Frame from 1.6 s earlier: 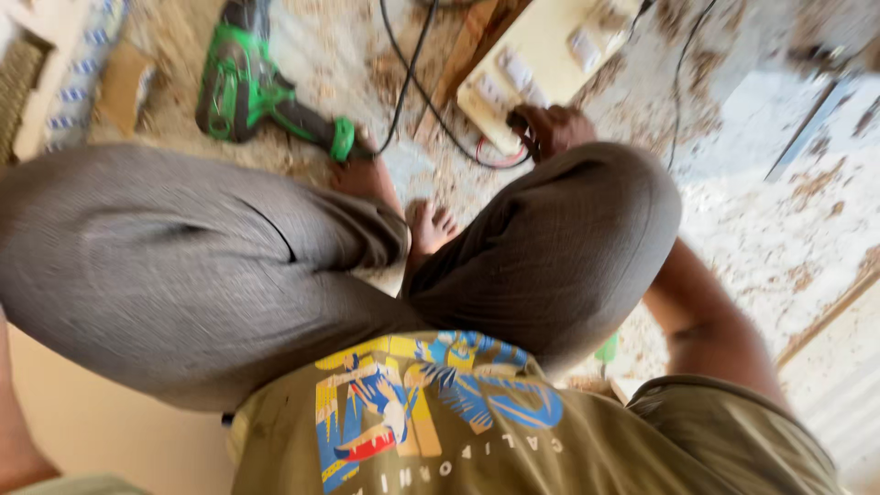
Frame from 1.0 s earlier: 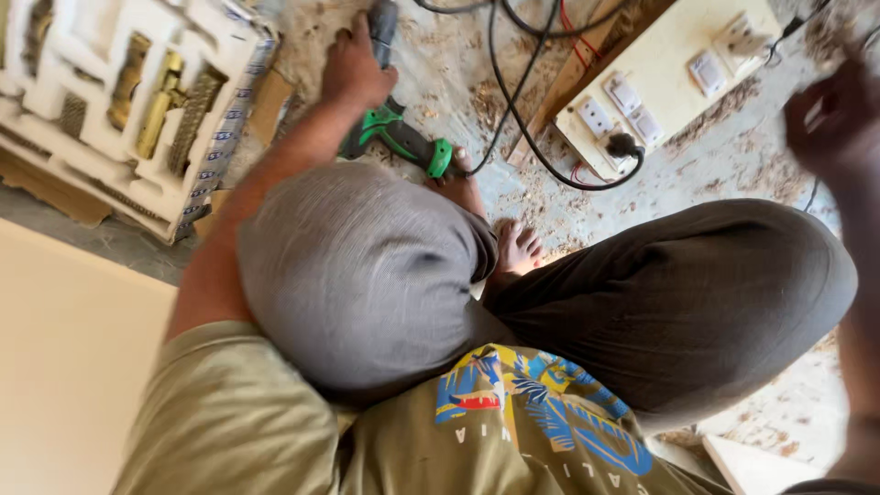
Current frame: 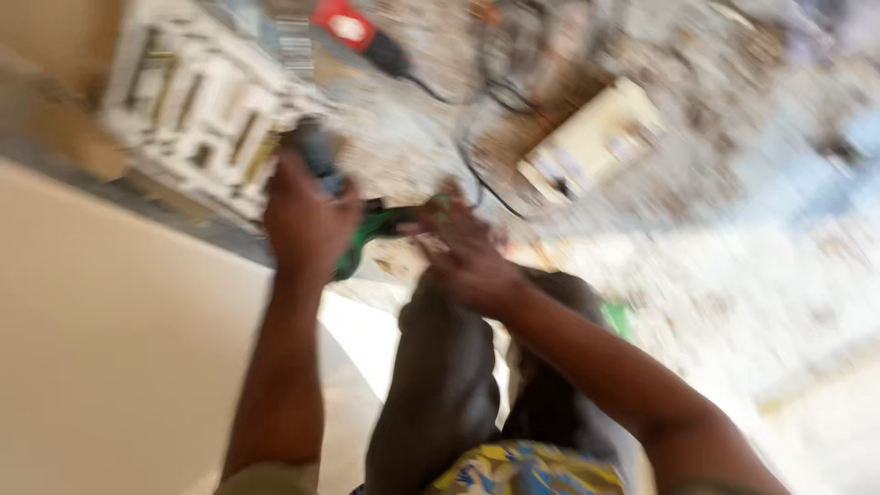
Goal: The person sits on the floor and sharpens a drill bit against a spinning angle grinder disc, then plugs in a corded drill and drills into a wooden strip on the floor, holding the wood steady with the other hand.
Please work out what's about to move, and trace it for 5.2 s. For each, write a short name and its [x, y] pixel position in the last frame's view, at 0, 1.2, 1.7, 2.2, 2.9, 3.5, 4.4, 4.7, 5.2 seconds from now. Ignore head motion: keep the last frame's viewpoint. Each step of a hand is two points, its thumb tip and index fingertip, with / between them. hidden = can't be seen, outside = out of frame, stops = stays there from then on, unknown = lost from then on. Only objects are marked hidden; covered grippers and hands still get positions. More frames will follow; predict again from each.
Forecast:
green and black corded drill: [337, 213] [877, 481] [863, 415] [845, 344] outside outside outside [876, 263] outside
small patterned brass latch piece: hidden hidden hidden hidden [794, 161] [787, 170] [789, 173] [789, 175] [786, 180]
left hand: [348, 183]/[285, 147] [699, 382]/[671, 362] [681, 263]/[680, 245] [740, 190]/[759, 162] [767, 168]/[777, 156] [754, 177]/[775, 168] [753, 175]/[777, 168] [751, 178]/[774, 169] [765, 190]/[750, 181]
right hand: [437, 262]/[412, 232] outside [875, 418]/[878, 398] [842, 335]/[841, 317] outside outside [875, 268]/outside [871, 282]/[874, 262] outside

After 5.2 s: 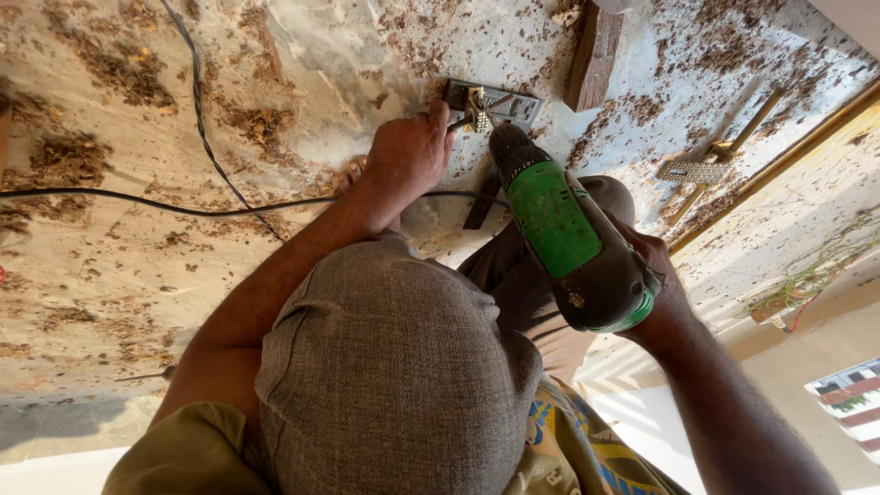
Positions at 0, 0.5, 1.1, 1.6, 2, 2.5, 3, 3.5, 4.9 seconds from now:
green and black corded drill: [567, 234] [549, 242] [565, 221] [547, 248] [545, 249] [541, 259] [574, 287] [658, 245] [672, 225]
small patterned brass latch piece: [477, 113] [474, 113] [476, 112] [474, 123] [471, 121] [466, 124] [514, 117] [575, 88] [558, 91]
left hand: [451, 133]/[436, 119] [445, 134]/[433, 130] [443, 141]/[434, 131] [440, 147]/[438, 127] [442, 143]/[435, 123] [453, 147]/[442, 112] [509, 143]/[498, 103] [567, 116]/[572, 67] [561, 101]/[529, 77]
right hand: [563, 288]/[575, 210] [555, 294]/[566, 209] [566, 282]/[570, 202] [548, 293]/[558, 216] [540, 295]/[556, 217] [536, 295]/[554, 233] [576, 313]/[591, 262] [625, 280]/[654, 237] [663, 275]/[678, 198]

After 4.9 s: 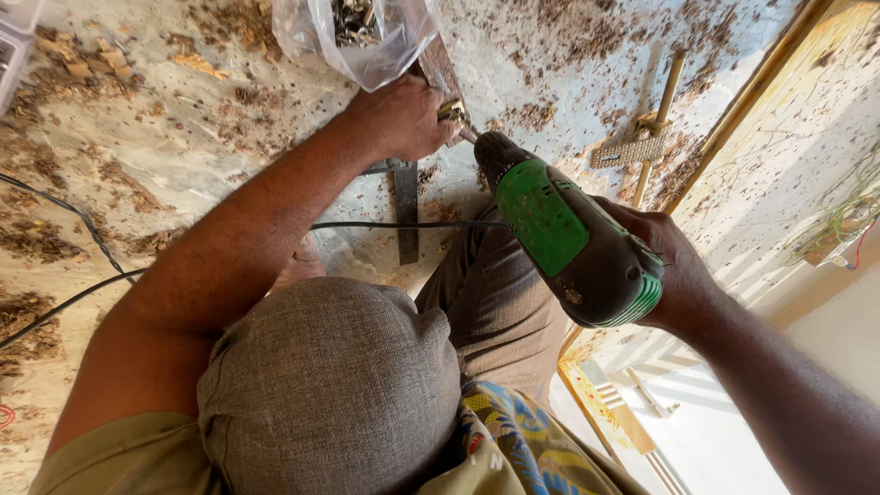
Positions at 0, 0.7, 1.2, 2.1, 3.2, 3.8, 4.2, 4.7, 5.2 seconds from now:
green and black corded drill: [564, 234] [561, 232] [575, 222] [560, 232] [544, 240] [585, 199] [533, 226] [551, 222] [553, 198]
small patterned brass latch piece: [452, 115] [455, 119] [454, 124] [461, 131] [456, 129] [453, 124] stops
left hand: [453, 126]/[425, 108] [456, 131]/[437, 101] [459, 144]/[436, 101] [448, 142]/[433, 115] [442, 146]/[428, 117] [438, 143]/[423, 114] [430, 128]/[424, 108] [436, 123]/[425, 109] [427, 130]/[421, 102]
right hand: [567, 287]/[562, 205] [573, 287]/[570, 218] [582, 285]/[584, 239] [569, 286]/[569, 236] [551, 305]/[556, 258] [556, 249]/[568, 186] [545, 275]/[552, 224] [547, 275]/[553, 229] [559, 252]/[566, 205]

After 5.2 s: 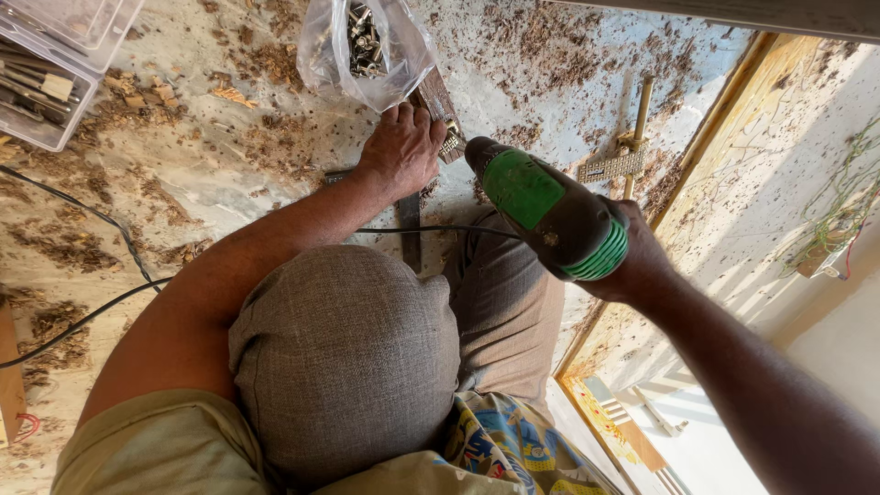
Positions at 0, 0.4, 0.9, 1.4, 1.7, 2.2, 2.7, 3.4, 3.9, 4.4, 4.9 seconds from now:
green and black corded drill: [543, 209] [539, 201] [538, 220] [561, 200] [551, 218] [554, 214] [536, 233] [509, 274] [500, 268] [508, 260] [541, 232]
small patterned brass latch piece: [450, 143] [449, 145] [448, 148] [451, 148] [450, 151] [448, 150] [453, 151] [439, 144] [433, 142] [426, 140] [448, 141]
left hand: [427, 154]/[421, 129] [425, 151]/[423, 129] [425, 154]/[425, 132] [425, 154]/[427, 126] [423, 152]/[430, 127] [425, 157]/[424, 137] [436, 161]/[433, 136] [420, 141]/[426, 121] [414, 129]/[416, 110] [386, 141]/[374, 134] [432, 158]/[427, 115]
right hand: [552, 258]/[555, 215] [556, 258]/[564, 222] [560, 269]/[565, 236] [562, 252]/[567, 200] [564, 272]/[569, 234] [554, 270]/[560, 220] [555, 274]/[554, 228] [545, 278]/[524, 216] [521, 285]/[520, 220] [524, 300]/[522, 226] [553, 277]/[552, 232]

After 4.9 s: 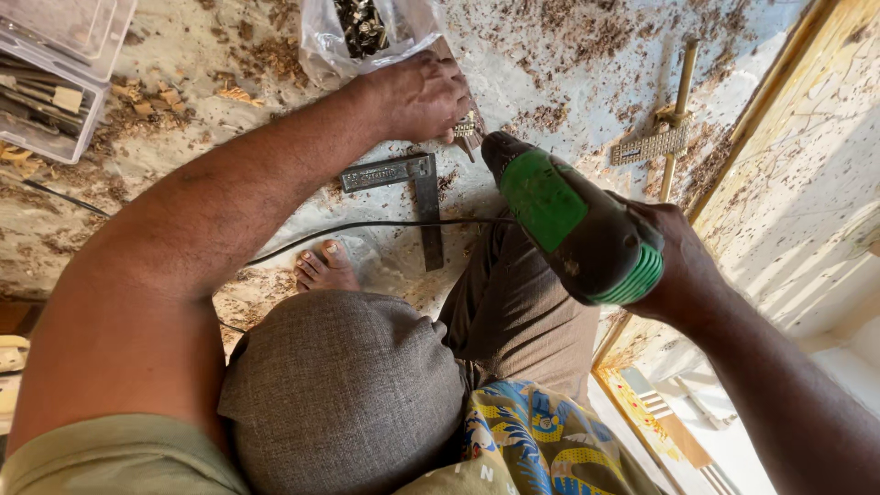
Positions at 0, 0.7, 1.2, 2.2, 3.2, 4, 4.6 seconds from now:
green and black corded drill: [567, 220] [567, 226] [554, 224] [558, 200] [554, 212] [553, 224] [535, 262]
small patterned brass latch piece: [465, 125] [466, 117] [459, 116] [460, 108] [468, 110] [460, 119] [459, 126]
left hand: [448, 144]/[441, 98] [446, 143]/[442, 91] [439, 128]/[461, 62] [438, 104]/[419, 88] [419, 105]/[421, 81] [459, 149]/[437, 97] [450, 149]/[436, 117]
right hand: [580, 269]/[579, 220] [588, 252]/[568, 179] [571, 233]/[556, 172] [590, 229]/[574, 168] [568, 260]/[566, 185] [546, 267]/[548, 216] [525, 320]/[534, 276]

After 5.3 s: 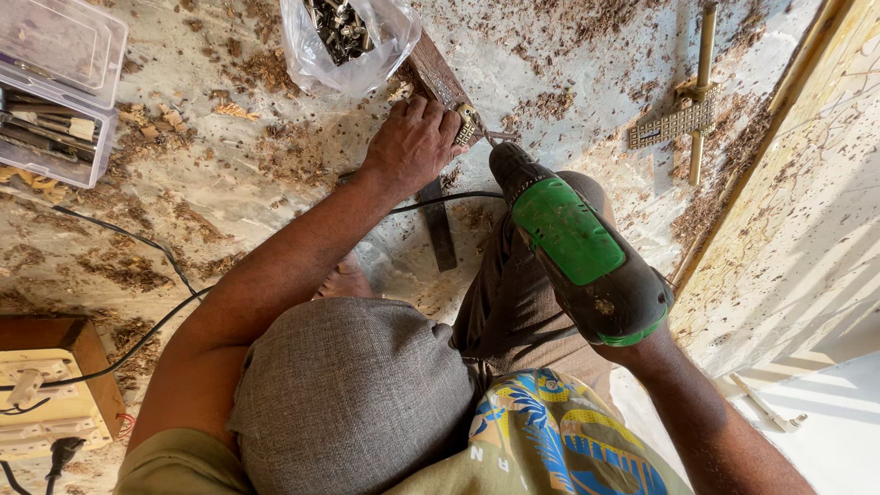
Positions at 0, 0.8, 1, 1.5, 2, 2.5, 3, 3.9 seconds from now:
green and black corded drill: [580, 247] [581, 247] [582, 247] [587, 228] [592, 228] [605, 220] [598, 231] [597, 197]
small patterned brass latch piece: [465, 125] [476, 140] [477, 144] [482, 129] [483, 126] [488, 124] [480, 127] [486, 117]
left hand: [462, 150]/[440, 121] [460, 162]/[467, 122] [457, 174]/[465, 122] [473, 145]/[467, 116] [472, 145]/[464, 105] [477, 144]/[466, 110] [462, 149]/[457, 106] [476, 144]/[446, 116]
right hand: [558, 286]/[564, 234] [564, 285]/[565, 227] [564, 286]/[565, 232] [561, 280]/[571, 234] [551, 272]/[558, 251] [564, 263]/[567, 252] [563, 277]/[572, 235] [614, 255]/[614, 219]

